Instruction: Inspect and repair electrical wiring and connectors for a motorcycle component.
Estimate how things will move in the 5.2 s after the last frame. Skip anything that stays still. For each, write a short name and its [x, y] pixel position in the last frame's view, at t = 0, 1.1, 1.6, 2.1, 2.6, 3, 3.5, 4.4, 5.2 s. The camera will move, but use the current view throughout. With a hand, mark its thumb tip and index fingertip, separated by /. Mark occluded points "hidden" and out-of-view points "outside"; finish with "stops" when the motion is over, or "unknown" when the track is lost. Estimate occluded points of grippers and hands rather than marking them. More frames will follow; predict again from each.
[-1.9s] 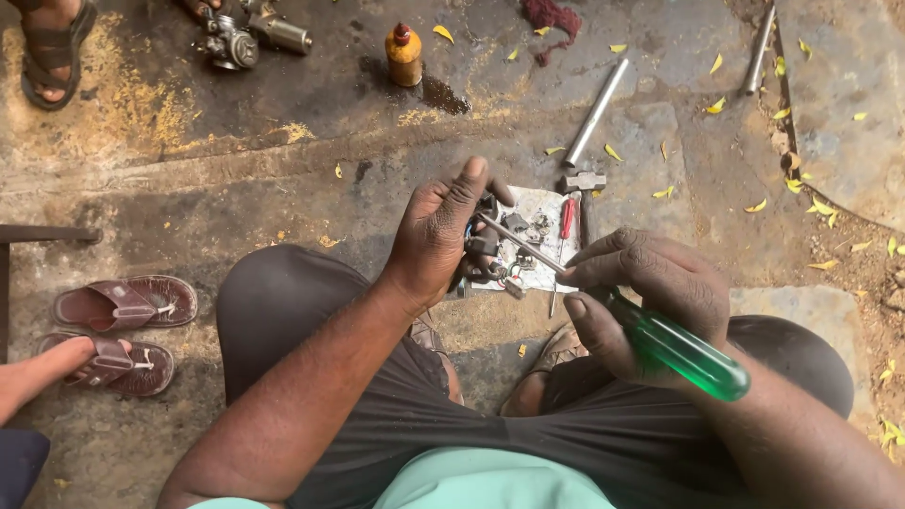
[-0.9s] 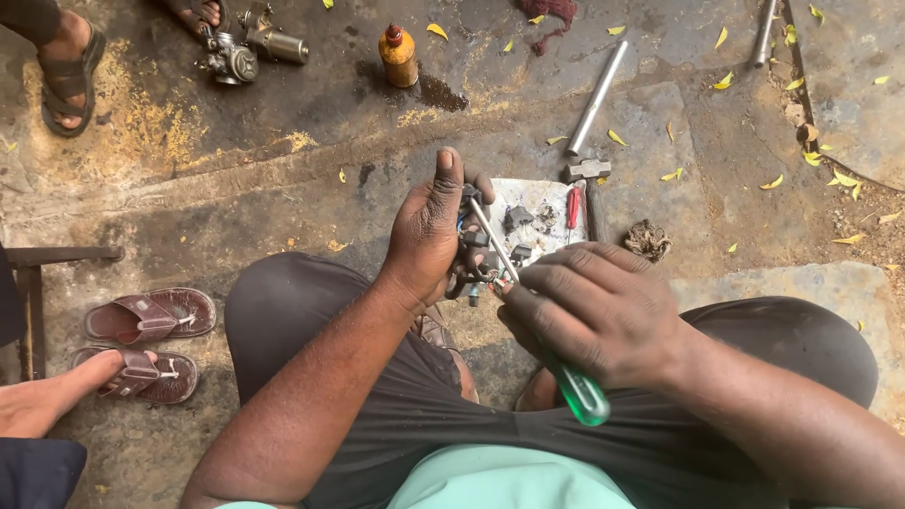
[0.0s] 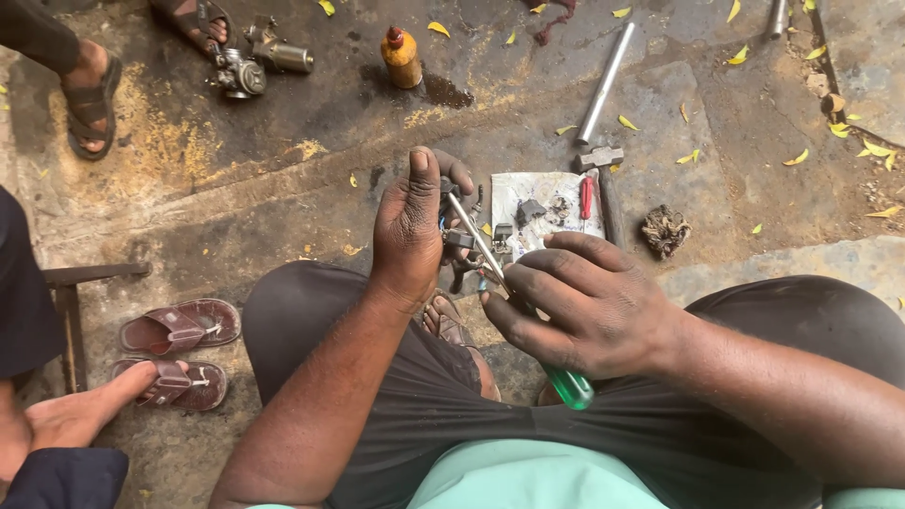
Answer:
green-handled screwdriver: [530, 325] [592, 312] [609, 287] [561, 326] [564, 322] [688, 290] [545, 271] [571, 264] [568, 251]
black switch assembly with wiring harness: [457, 238] [467, 247] [471, 252] [461, 246] [461, 242] [472, 248] [499, 249] [513, 245] [531, 258]
left hand: [416, 153]/[464, 189] [442, 164]/[479, 209] [451, 164]/[490, 215] [435, 160]/[475, 206] [436, 157]/[475, 206] [452, 173]/[485, 203] [490, 269]/[505, 166] [535, 268]/[517, 218] [542, 266]/[527, 230]
right hand: [511, 313]/[494, 301] [529, 285]/[540, 280] [544, 276]/[556, 270] [512, 296]/[525, 285] [511, 302]/[519, 286] [614, 244]/[619, 262] [516, 275]/[508, 226] [547, 249]/[539, 214] [557, 258]/[547, 207]

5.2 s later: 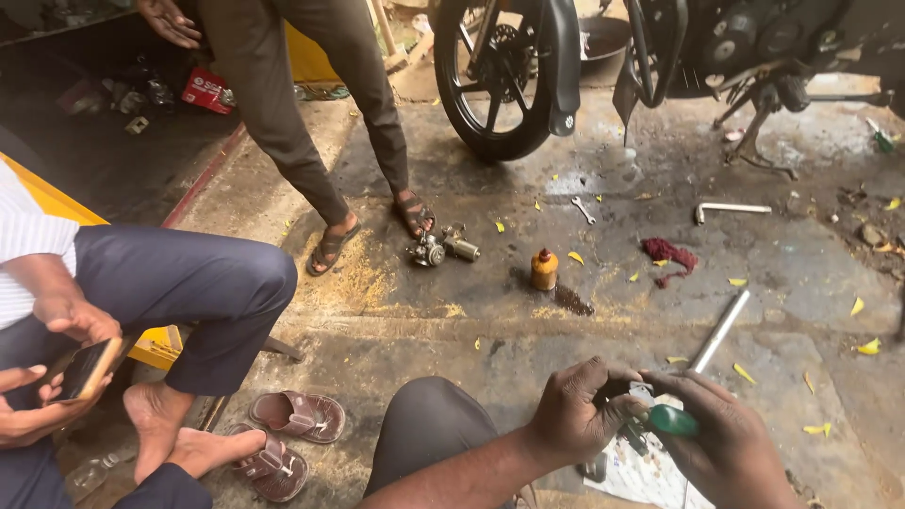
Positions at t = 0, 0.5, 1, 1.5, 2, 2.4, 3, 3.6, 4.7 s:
right hand: [656, 427]/[652, 377] [645, 419]/[653, 388] [647, 420]/[657, 394] [650, 422]/[655, 394] [648, 423]/[658, 400] [645, 426]/[652, 396] [649, 432]/[653, 400] [644, 426]/[653, 401] [652, 433]/[651, 394]

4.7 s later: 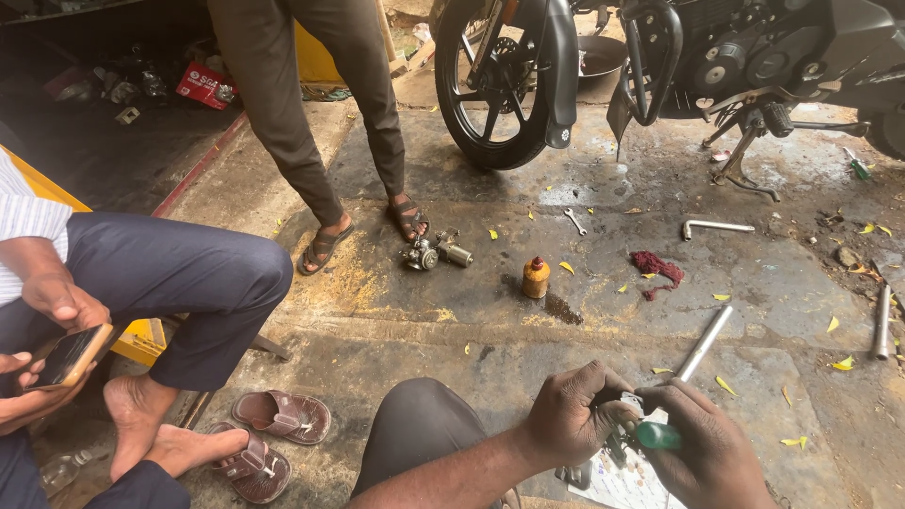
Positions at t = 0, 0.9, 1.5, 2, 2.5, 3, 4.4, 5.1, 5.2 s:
green-handled screwdriver: [658, 437] [658, 434] [666, 435] [665, 436] [665, 437] [668, 431] [705, 396] [677, 411] [678, 409]
black switch assembly with wiring harness: [622, 420] [619, 406] [627, 404] [627, 403] [625, 403] [612, 393] [624, 383] [616, 390] [615, 391]
left hand: [636, 413]/[623, 394] [633, 403]/[623, 380] [635, 413]/[624, 380] [636, 413]/[627, 380] [633, 411]/[628, 386] [607, 377]/[614, 376] [601, 371]/[626, 361] [607, 375]/[612, 384] [607, 373]/[611, 382]
right hand: [639, 437]/[640, 398] [658, 433]/[643, 392] [648, 422]/[640, 381] [632, 419]/[641, 385] [633, 419]/[642, 391] [625, 418]/[637, 382] [649, 390]/[662, 372] [633, 408]/[636, 389] [631, 408]/[638, 394]

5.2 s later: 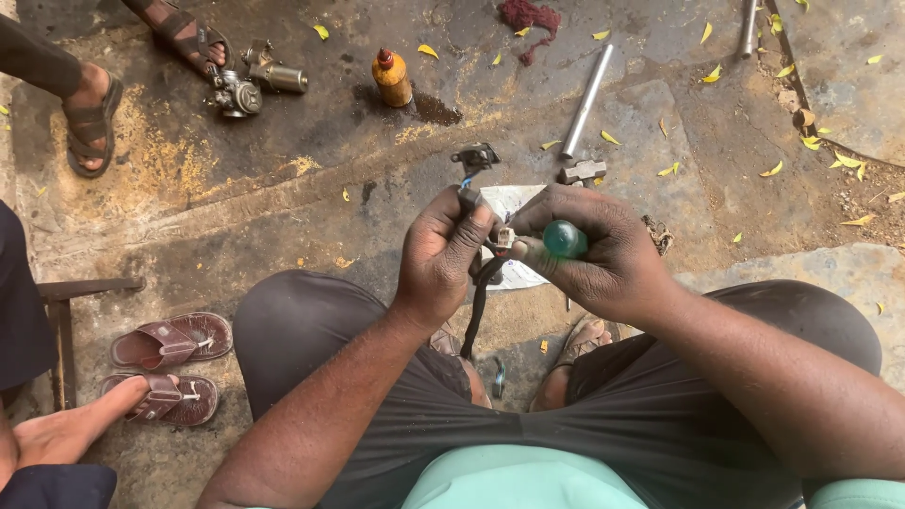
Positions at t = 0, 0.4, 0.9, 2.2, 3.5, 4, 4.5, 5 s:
green-handled screwdriver: [567, 242] [591, 209] [589, 203] [591, 217] [596, 208] [590, 212] [585, 290] [574, 306]
black switch assembly with wiring harness: [495, 236] [497, 222] [502, 225] [483, 217] [485, 216] [490, 217] [482, 230] [495, 233]
left hand: [482, 214]/[490, 219] [490, 223]/[497, 212] [521, 248]/[510, 221] [503, 234]/[493, 224] [489, 218]/[463, 169] [493, 233]/[491, 196] [480, 236]/[456, 191] [488, 240]/[495, 222]
right hand: [515, 258]/[520, 235] [539, 221]/[537, 215] [544, 208]/[539, 210] [531, 235]/[524, 206] [530, 229]/[539, 215] [531, 233]/[539, 215] [518, 264]/[544, 262] [517, 271]/[531, 264]

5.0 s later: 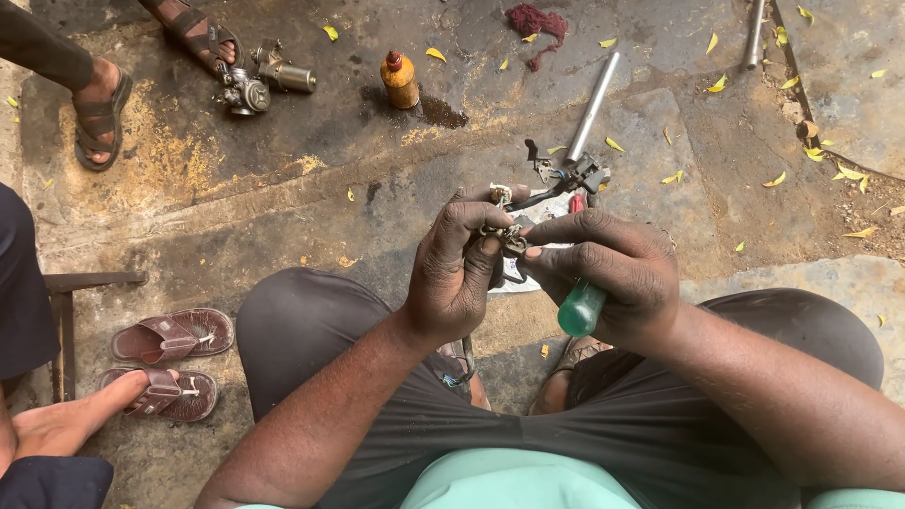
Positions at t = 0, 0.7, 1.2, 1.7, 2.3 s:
green-handled screwdriver: [584, 304] [586, 247] [584, 253] [580, 239] [576, 277]
right hand: [527, 268]/[542, 261] [529, 250]/[535, 191] [528, 251]/[536, 217] [528, 246]/[529, 194] [523, 255]/[532, 233]

